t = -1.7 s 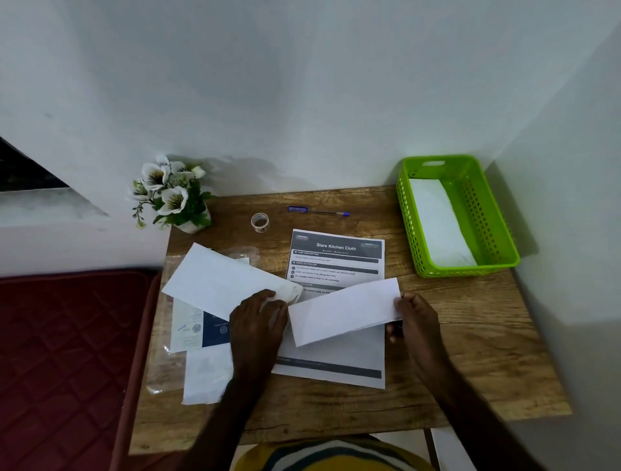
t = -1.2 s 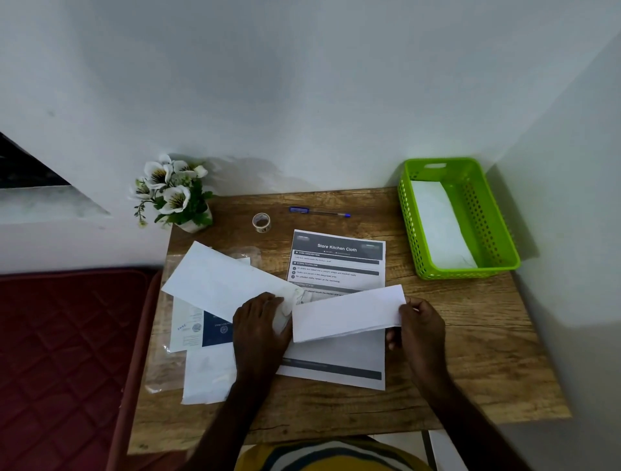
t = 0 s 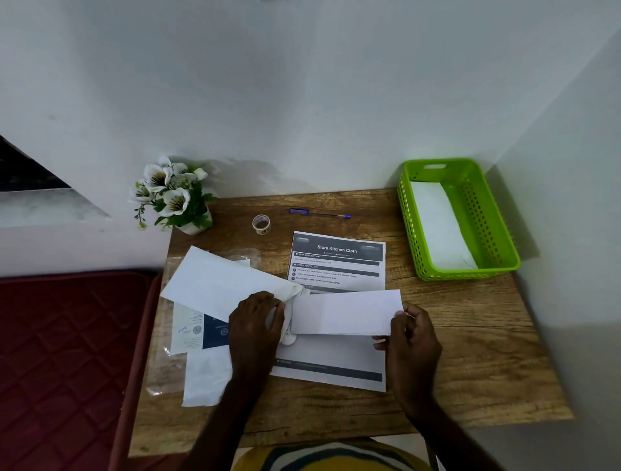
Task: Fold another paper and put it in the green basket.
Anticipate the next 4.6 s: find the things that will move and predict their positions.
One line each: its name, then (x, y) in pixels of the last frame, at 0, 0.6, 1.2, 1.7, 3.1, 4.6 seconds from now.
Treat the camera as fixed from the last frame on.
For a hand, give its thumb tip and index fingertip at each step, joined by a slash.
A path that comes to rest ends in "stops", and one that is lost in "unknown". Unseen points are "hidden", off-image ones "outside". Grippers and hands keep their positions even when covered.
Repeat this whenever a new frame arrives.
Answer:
folded white paper: (346, 313) (325, 318) (316, 320) (310, 319) hidden hidden
long white envelope: (229, 288) (230, 289) (241, 292) (242, 295) stops
left hand: (281, 315)/(272, 302) (283, 311)/(276, 306) (295, 319)/(286, 311) (299, 322)/(291, 315) (305, 329)/(300, 320) (298, 344)/(296, 320)
right hand: (400, 313)/(397, 306) (361, 326)/(360, 320) (335, 320)/(333, 327) (307, 314)/(306, 314) (332, 326)/(329, 313) (307, 341)/(305, 308)

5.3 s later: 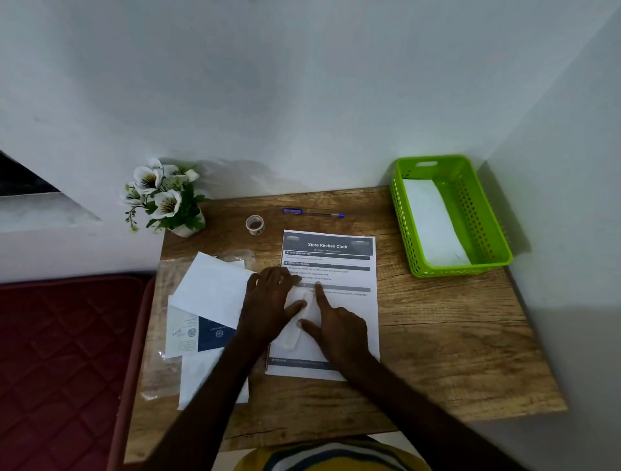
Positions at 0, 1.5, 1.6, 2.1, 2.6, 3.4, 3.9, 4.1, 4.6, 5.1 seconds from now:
long white envelope: (238, 298) (242, 292) (243, 291) (272, 298) (320, 315) (328, 321) stops
small roll of sticker tape: (254, 224) (254, 224) (254, 224) (254, 224) (254, 224) (254, 224) (254, 224) (257, 227) (287, 244) (293, 262)
left hand: (304, 302)/(294, 279) (301, 266)/(299, 265) (300, 264)/(299, 263) (293, 218)/(293, 228) (288, 249)/(291, 260) (294, 270)/(294, 261) (268, 233)/(249, 225) (263, 231)/(253, 234) (286, 252)/(288, 247) (284, 263)/(294, 263)
right hand: (298, 315)/(321, 277) (295, 309)/(299, 324) (294, 312)/(301, 330) (335, 262)/(330, 276) (339, 243)/(339, 248) (336, 266)/(331, 254) (336, 279)/(330, 261) (335, 278)/(330, 260) (336, 274)/(330, 255) (316, 259)/(313, 244)

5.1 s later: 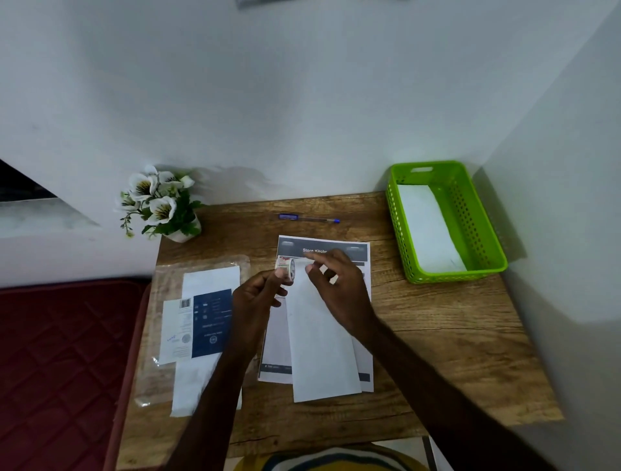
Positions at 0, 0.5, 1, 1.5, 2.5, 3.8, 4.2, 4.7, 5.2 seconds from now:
small roll of sticker tape: (285, 269) (301, 279) (292, 278) (292, 280) (299, 289) (254, 233) stops
left hand: (276, 270)/(287, 270) (287, 281)/(298, 288) (286, 280)/(288, 271) (287, 283)/(291, 280) (290, 293)/(294, 286) (298, 277)/(285, 261) (316, 303)/(308, 291) (306, 287)/(306, 289) (309, 287)/(313, 290)
right hand: (309, 266)/(307, 251) (311, 275)/(304, 262) (306, 283)/(307, 264) (302, 282)/(303, 272) (318, 279)/(316, 278) (326, 289)/(320, 291) (325, 290)/(320, 292) (332, 285)/(328, 289) (324, 289)/(326, 294)

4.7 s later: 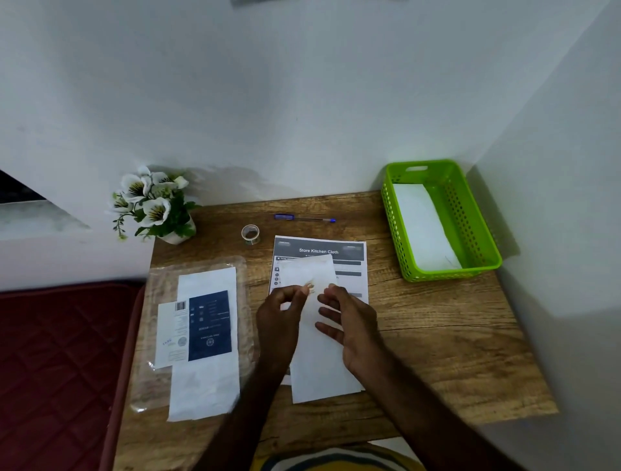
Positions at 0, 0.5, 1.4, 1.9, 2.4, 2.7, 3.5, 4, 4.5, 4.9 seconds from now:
small orange-printed sticker: (310, 286) (318, 289) (322, 263) stops
left hand: (304, 287)/(304, 289) (307, 287)/(311, 290) (309, 264)/(313, 260) (317, 259)/(313, 258) (320, 257)/(314, 257) (319, 256)/(315, 257) (319, 257)/(314, 256) (318, 257)/(315, 256) (317, 260)/(314, 256) (296, 263)/(304, 256)
right hand: (330, 285)/(326, 288) (322, 289)/(324, 294) (326, 264)/(327, 276) (328, 262)/(326, 276) (326, 262)/(326, 276) (326, 265)/(333, 280) (336, 252)/(340, 280) (322, 274)/(335, 290) (329, 276)/(336, 286) (330, 274)/(336, 284)

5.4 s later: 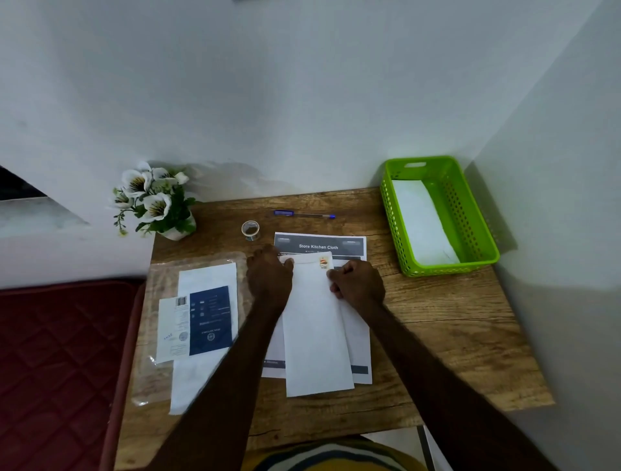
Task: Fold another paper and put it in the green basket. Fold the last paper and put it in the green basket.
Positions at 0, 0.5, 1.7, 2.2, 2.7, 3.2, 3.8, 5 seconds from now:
long white envelope: (314, 323) (315, 324) (321, 319) (310, 322) (319, 310) (334, 288) (453, 155) (440, 224)
small orange-printed sticker: (324, 263) (324, 263) hidden (333, 255) (326, 242) (342, 223) hidden hidden
left hand: (290, 259)/(276, 253) (294, 260)/(269, 248) (297, 249)/(297, 247) (292, 247)/(292, 249) (281, 239)/(284, 236) (279, 235)/(284, 235) (276, 254)/(284, 256) (298, 274)/(269, 259)
right hand: (330, 269)/(338, 280) (330, 268)/(337, 279) (333, 251)/(330, 264) (331, 257)/(324, 257) (329, 319)/(324, 311) (352, 310)/(347, 300) (474, 203)/(474, 192) (337, 300)/(358, 278)

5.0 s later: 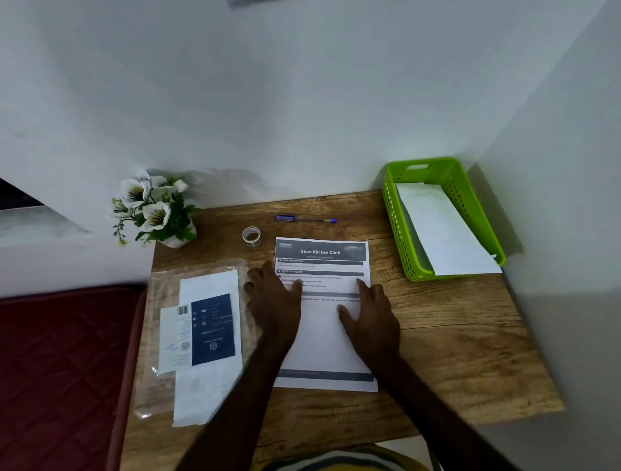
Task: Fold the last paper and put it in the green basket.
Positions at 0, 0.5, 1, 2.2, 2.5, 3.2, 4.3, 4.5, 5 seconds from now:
printed instruction sheet: (323, 313) (322, 311) (324, 313) (321, 311) (321, 312) (321, 313) (315, 302) (321, 292) (317, 289)
left hand: (300, 280)/(271, 265) (298, 276)/(272, 261) (305, 271)/(301, 234) (317, 289)/(314, 267) (318, 288)/(314, 264) (307, 286)/(295, 252) (298, 267)/(289, 251) (292, 279)/(297, 263) (305, 284)/(299, 261)
right hand: (341, 306)/(362, 283) (343, 299)/(353, 278) (344, 299)/(352, 277) (342, 302)/(339, 290) (322, 286)/(320, 261) (329, 276)/(336, 253) (331, 264)/(329, 251) (332, 264)/(326, 255) (326, 283)/(328, 264)

